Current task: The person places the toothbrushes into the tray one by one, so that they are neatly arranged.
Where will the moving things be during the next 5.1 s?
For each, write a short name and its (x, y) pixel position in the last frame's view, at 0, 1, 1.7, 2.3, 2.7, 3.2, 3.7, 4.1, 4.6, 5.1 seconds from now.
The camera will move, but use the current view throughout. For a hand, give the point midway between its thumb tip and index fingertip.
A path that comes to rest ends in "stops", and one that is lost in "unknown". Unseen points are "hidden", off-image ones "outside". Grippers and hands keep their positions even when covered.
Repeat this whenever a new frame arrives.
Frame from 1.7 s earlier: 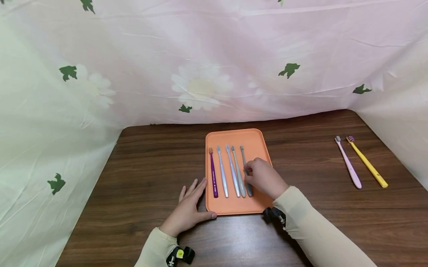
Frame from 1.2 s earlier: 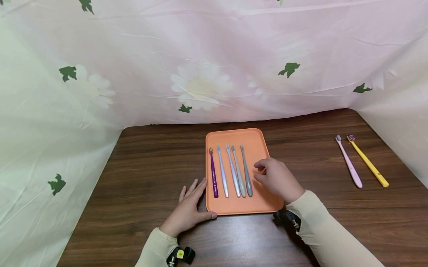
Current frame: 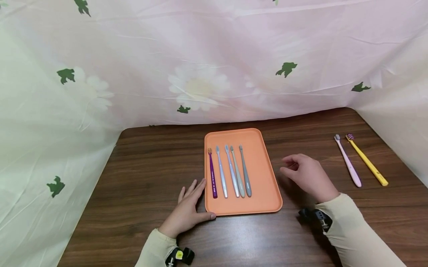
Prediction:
pink toothbrush: (348, 161) (348, 161) (348, 161) (348, 161) (348, 158) (345, 162) (338, 160) (327, 159) (314, 161) (300, 161)
right hand: (286, 167) (316, 160) (338, 159) (348, 158) (354, 163) (353, 166) (344, 162) (330, 162) (316, 162) (303, 162)

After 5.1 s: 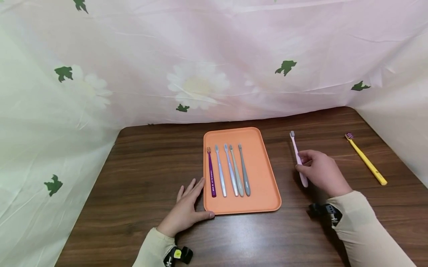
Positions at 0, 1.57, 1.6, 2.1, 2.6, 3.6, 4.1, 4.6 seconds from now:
pink toothbrush: (298, 159) (266, 164) (265, 165) (259, 167) (255, 169) (252, 169) stops
right hand: (302, 161) (269, 166) (269, 167) (261, 169) (258, 172) stops

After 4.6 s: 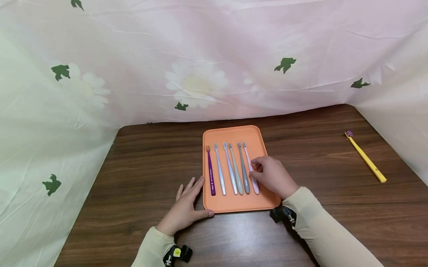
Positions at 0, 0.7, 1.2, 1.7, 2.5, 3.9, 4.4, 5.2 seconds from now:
yellow toothbrush: (365, 156) (365, 156) (365, 156) (365, 156) (365, 156) (365, 156) (364, 157) (348, 154)
right hand: (254, 170) (267, 164) (286, 163) (300, 163) (328, 162) (375, 157) (376, 160) (357, 157)

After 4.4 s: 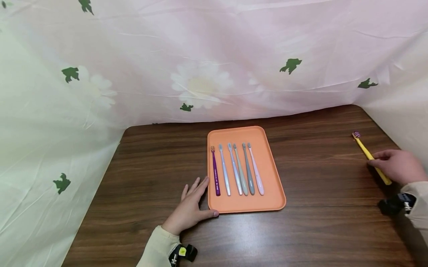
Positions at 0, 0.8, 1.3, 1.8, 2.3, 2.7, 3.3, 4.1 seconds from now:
yellow toothbrush: (371, 158) (355, 155) (338, 156) (318, 160) (297, 164) (281, 164) (269, 165) hidden
right hand: (384, 162) (365, 158) (343, 159) (322, 163) (301, 166) (285, 166) (271, 168) unknown

